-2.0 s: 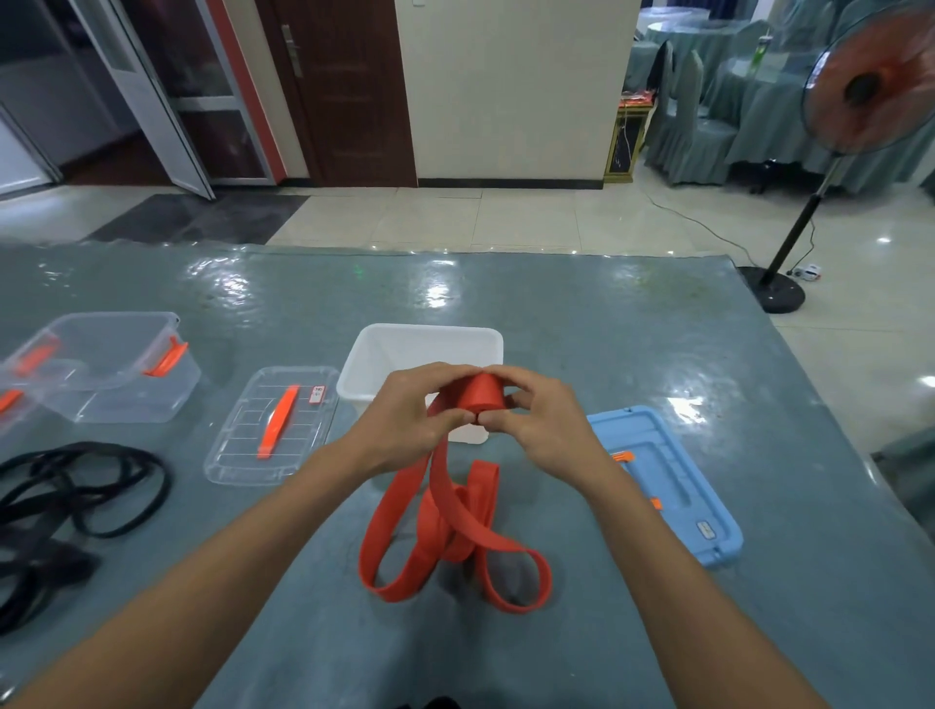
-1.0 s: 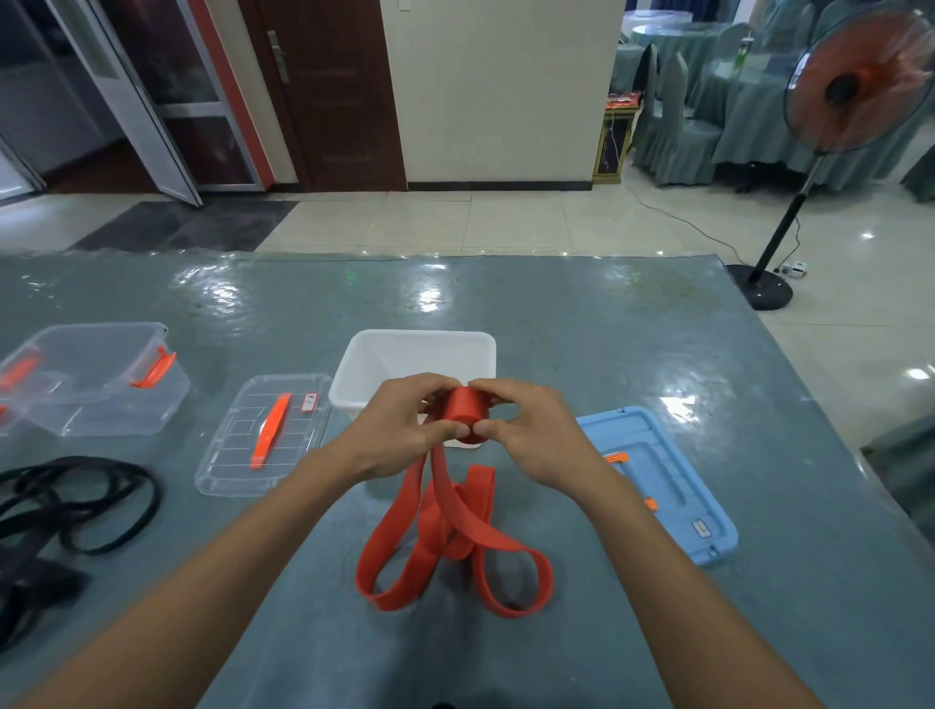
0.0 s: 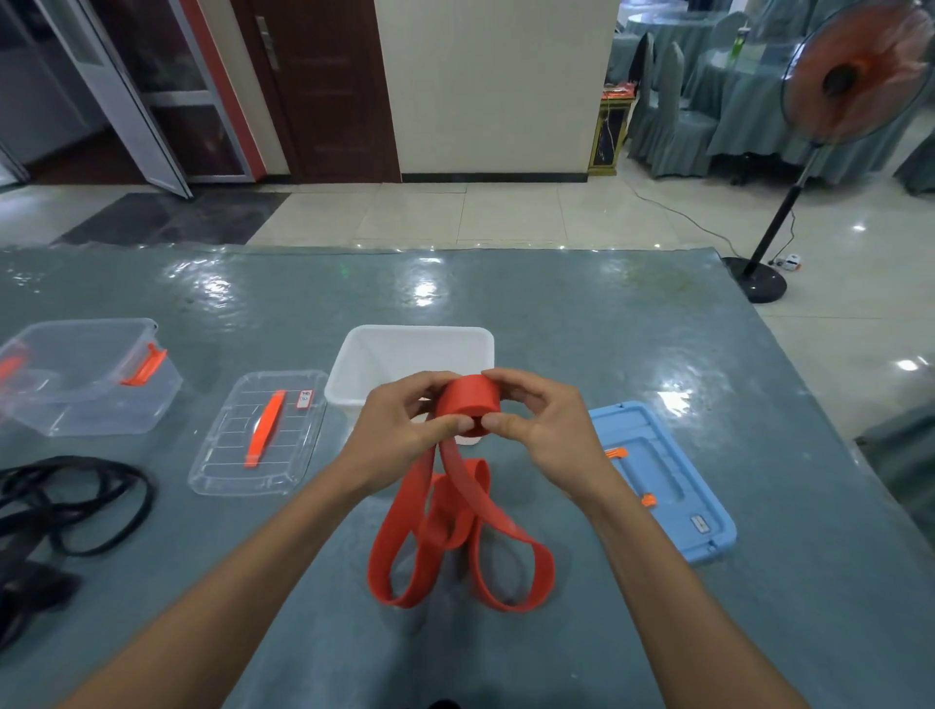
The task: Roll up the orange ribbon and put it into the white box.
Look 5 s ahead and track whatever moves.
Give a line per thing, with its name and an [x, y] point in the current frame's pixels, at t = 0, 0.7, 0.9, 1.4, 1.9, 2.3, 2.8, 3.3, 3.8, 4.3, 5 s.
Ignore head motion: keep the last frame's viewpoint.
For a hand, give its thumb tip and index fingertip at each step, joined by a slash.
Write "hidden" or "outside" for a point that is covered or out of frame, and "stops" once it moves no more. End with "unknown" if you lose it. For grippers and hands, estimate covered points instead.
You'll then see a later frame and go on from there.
orange ribbon: [456, 490] [449, 495] [455, 481] [458, 499] [453, 468] [386, 415] [286, 302] [268, 240] [292, 221] [265, 227] [264, 426]
left hand: [469, 423]/[468, 382] [462, 436]/[458, 397] [462, 421]/[456, 382] [472, 441]/[477, 417] [461, 412]/[462, 374] [391, 358]/[389, 322] [261, 195]/[254, 153] [224, 137]/[213, 86] [208, 150]/[202, 112] [187, 119]/[180, 77] [308, 378]/[318, 350]
right hand: [481, 420]/[487, 376] [476, 443]/[477, 402] [486, 421]/[486, 388] [480, 451]/[474, 393] [481, 407]/[490, 367] [405, 465]/[431, 403] [398, 408]/[382, 404] [408, 287]/[411, 306] [463, 349]/[464, 359] [451, 284]/[445, 295] [327, 375]/[345, 327]

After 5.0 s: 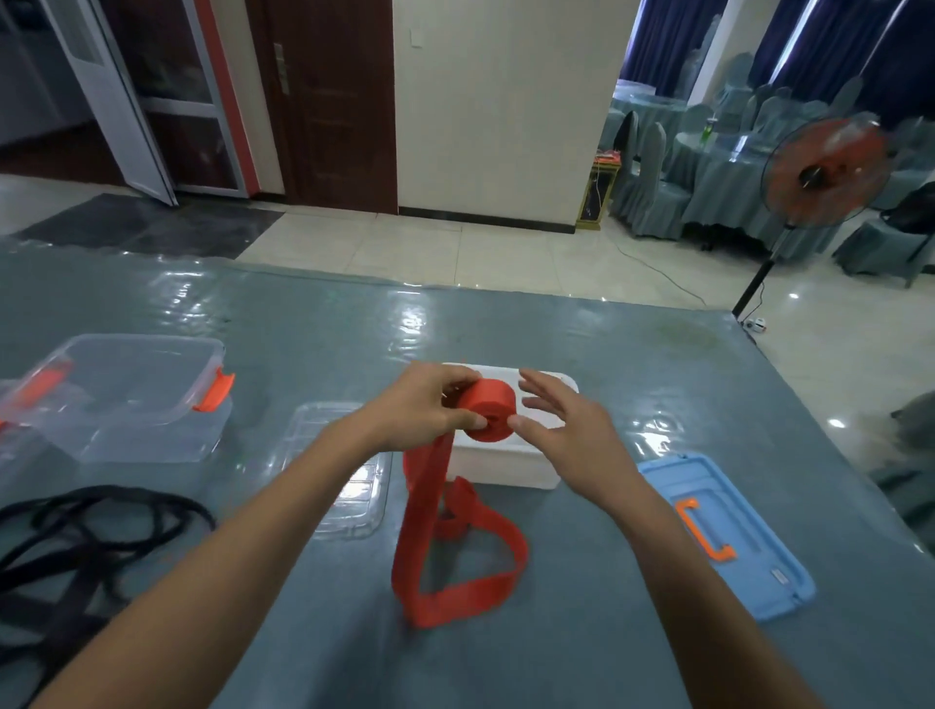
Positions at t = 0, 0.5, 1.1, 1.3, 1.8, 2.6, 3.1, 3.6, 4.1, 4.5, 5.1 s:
orange ribbon: [435, 471] [454, 489] [453, 491] [454, 492] [457, 490] [461, 471] [472, 346] [542, 277] [454, 382] [461, 385] [467, 413]
left hand: [484, 424]/[487, 395] [497, 448]/[493, 399] [483, 443]/[482, 402] [486, 443]/[489, 404] [495, 432]/[496, 390] [484, 406]/[483, 372] [510, 258]/[501, 225] [491, 165]/[488, 138] [491, 273]/[493, 250] [492, 281]/[496, 257] [485, 325]/[493, 295]
right hand: [509, 422]/[518, 375] [524, 445]/[522, 406] [514, 444]/[522, 403] [518, 444]/[525, 403] [515, 442]/[513, 390] [511, 404]/[526, 360] [453, 371]/[464, 350] [543, 280]/[547, 256] [458, 396]/[456, 370] [429, 415]/[427, 392] [439, 442]/[463, 438]

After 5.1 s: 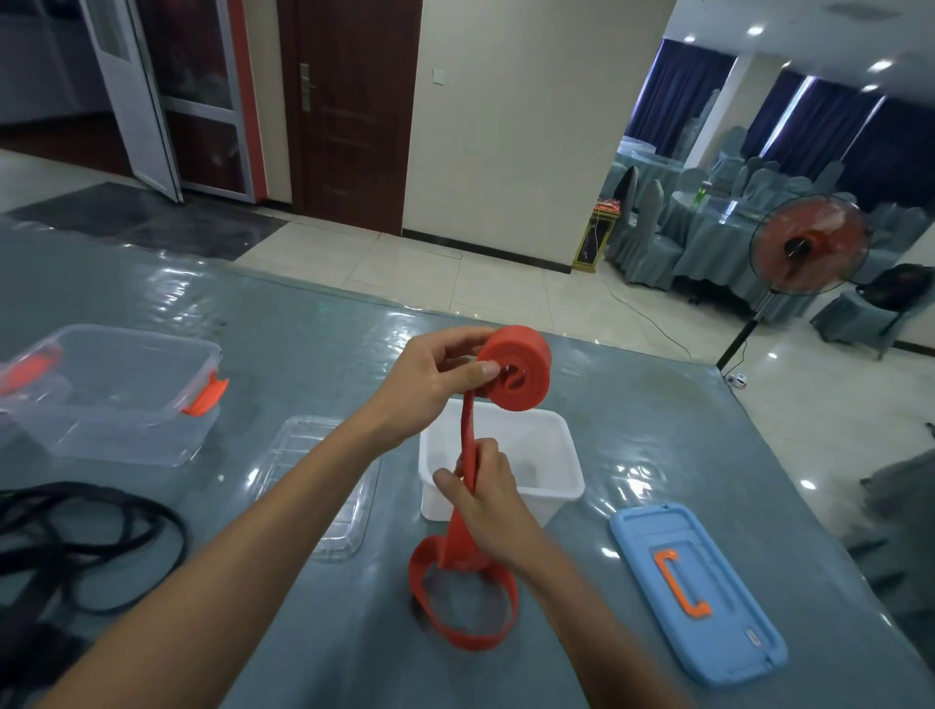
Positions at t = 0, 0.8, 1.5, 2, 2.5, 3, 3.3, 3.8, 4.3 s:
orange ribbon: [469, 446] [428, 493] [434, 502] [479, 482] [473, 507] [476, 494] [477, 437] [479, 401] [440, 396]
left hand: [497, 363]/[507, 335] [481, 431]/[480, 388] [470, 453]/[477, 426] [489, 432]/[492, 399] [499, 470]/[507, 437] [493, 459]/[492, 421] [495, 381]/[489, 349] [497, 349]/[492, 318] [469, 339]/[463, 311]
right hand: [436, 472]/[459, 470] [499, 441]/[506, 399] [495, 455]/[507, 399] [526, 428]/[535, 390] [517, 477]/[522, 420] [521, 452]/[531, 422] [488, 485]/[515, 449] [461, 597]/[487, 588] [480, 582]/[483, 597]

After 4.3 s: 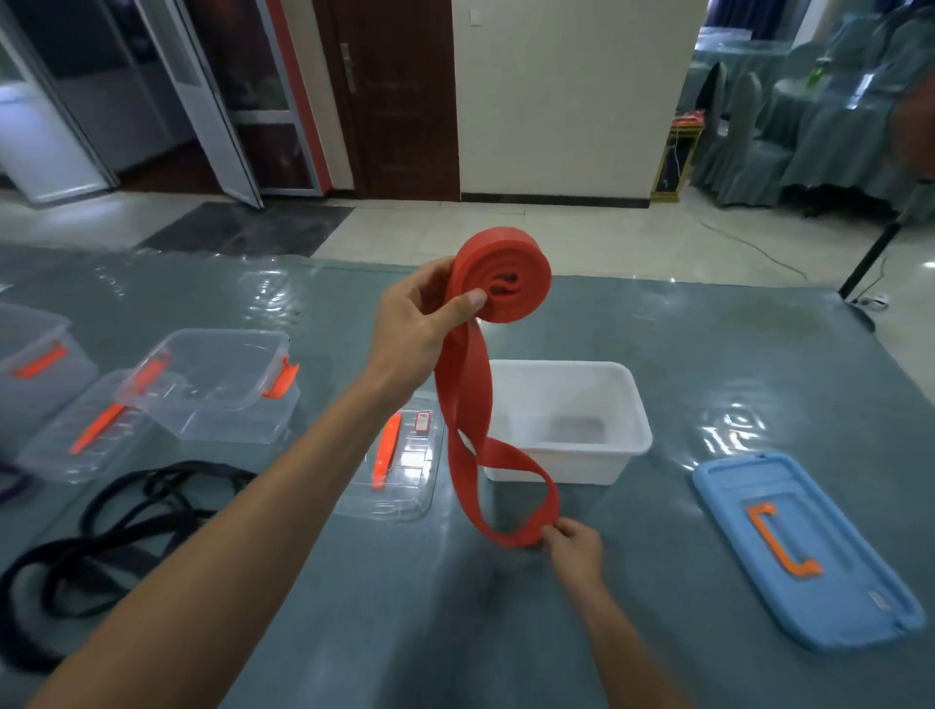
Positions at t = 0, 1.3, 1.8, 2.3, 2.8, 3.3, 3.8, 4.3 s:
orange ribbon: [475, 358] [517, 422] [487, 447] [578, 442] [646, 542] [677, 506] [688, 505] [681, 525]
left hand: [479, 295]/[473, 266] [415, 324]/[418, 318] [403, 325]/[407, 317] [567, 425]/[568, 375] [652, 513]/[637, 461] [684, 495]/[673, 437] [702, 494]/[654, 427] [670, 505]/[657, 459]
right hand: [545, 538]/[547, 553] [654, 581]/[642, 568] [681, 579]/[654, 561] [663, 500]/[655, 480] [661, 516]/[648, 468] [708, 482]/[692, 432] [716, 488]/[720, 432] [700, 501]/[694, 438]

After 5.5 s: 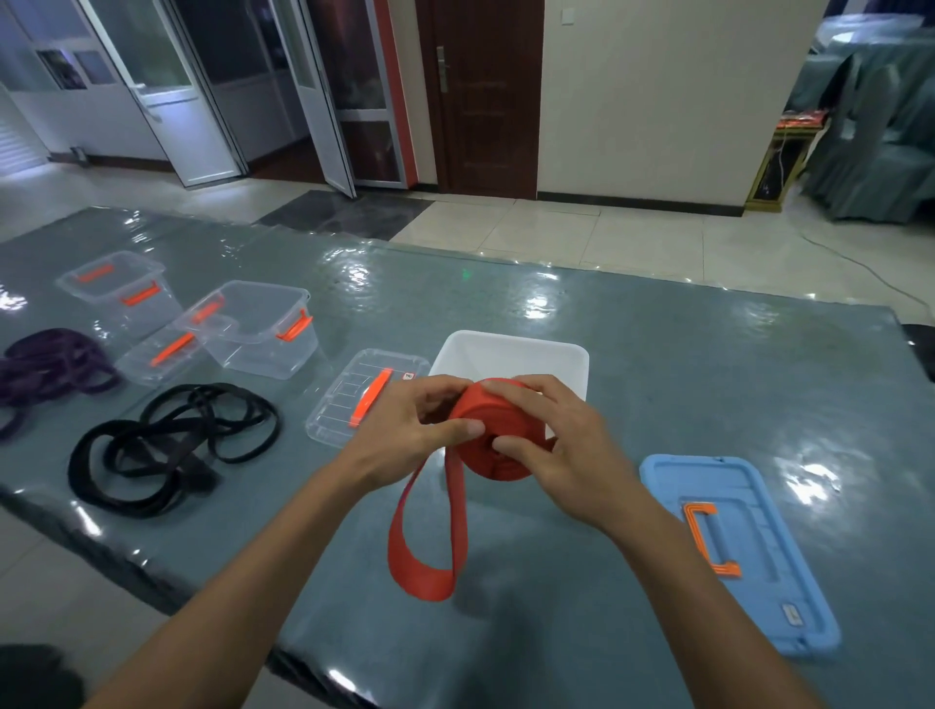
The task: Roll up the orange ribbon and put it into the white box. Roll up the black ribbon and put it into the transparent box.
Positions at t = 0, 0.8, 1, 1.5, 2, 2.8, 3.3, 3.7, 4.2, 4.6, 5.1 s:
orange ribbon: [479, 447] [482, 438] [488, 432] [481, 438] [494, 421] [475, 420] [460, 469] [478, 441] [502, 378] [508, 409] [503, 422]
left hand: [479, 423]/[484, 390] [476, 440]/[480, 394] [474, 436]/[468, 388] [463, 445]/[467, 401] [470, 445]/[465, 393] [454, 405]/[453, 364] [454, 423]/[466, 414] [437, 405]/[453, 402] [456, 348]/[466, 352] [479, 383]/[481, 388] [479, 403]/[473, 401]
right hand: [497, 437]/[488, 377] [506, 439]/[507, 372] [521, 432]/[529, 375] [495, 445]/[497, 389] [530, 420]/[535, 373] [507, 417]/[515, 376] [452, 521]/[475, 414] [450, 457]/[494, 392] [465, 364]/[496, 331] [484, 401]/[499, 371] [479, 416]/[501, 384]

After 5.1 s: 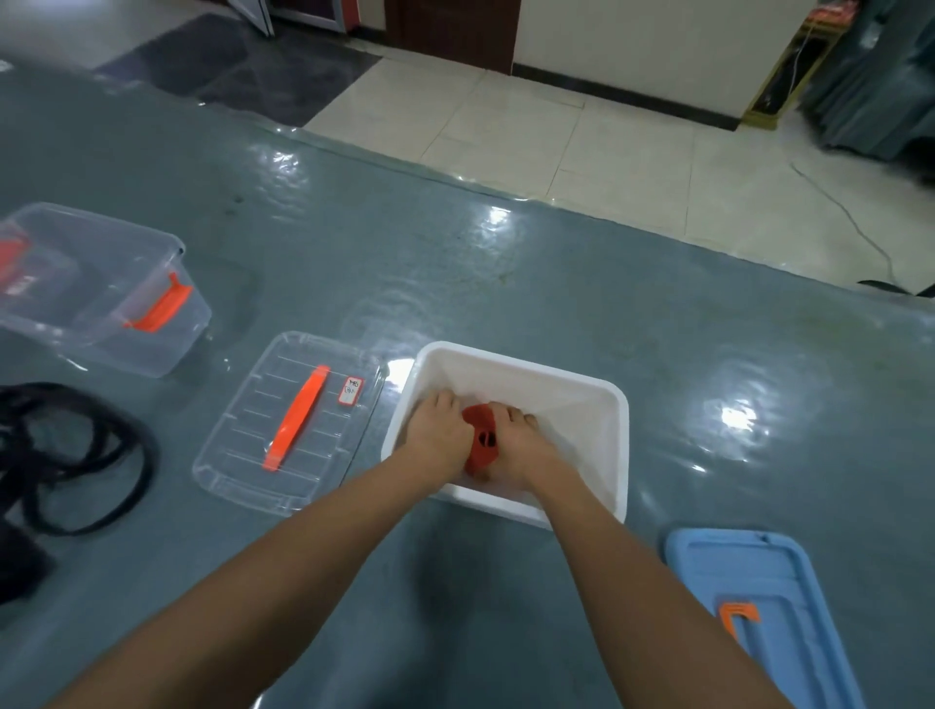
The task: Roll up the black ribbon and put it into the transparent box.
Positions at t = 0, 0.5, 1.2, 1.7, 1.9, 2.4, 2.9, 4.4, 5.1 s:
black ribbon: [47, 471] [47, 471] [47, 471] [47, 471] [47, 471] [13, 481] outside outside outside
left hand: [459, 448]/[448, 437] [455, 456]/[453, 446] [30, 705]/[52, 652] outside outside outside outside outside outside
right hand: [461, 475]/[489, 413] [512, 462]/[497, 444] [114, 676]/[115, 622] outside outside outside outside outside outside

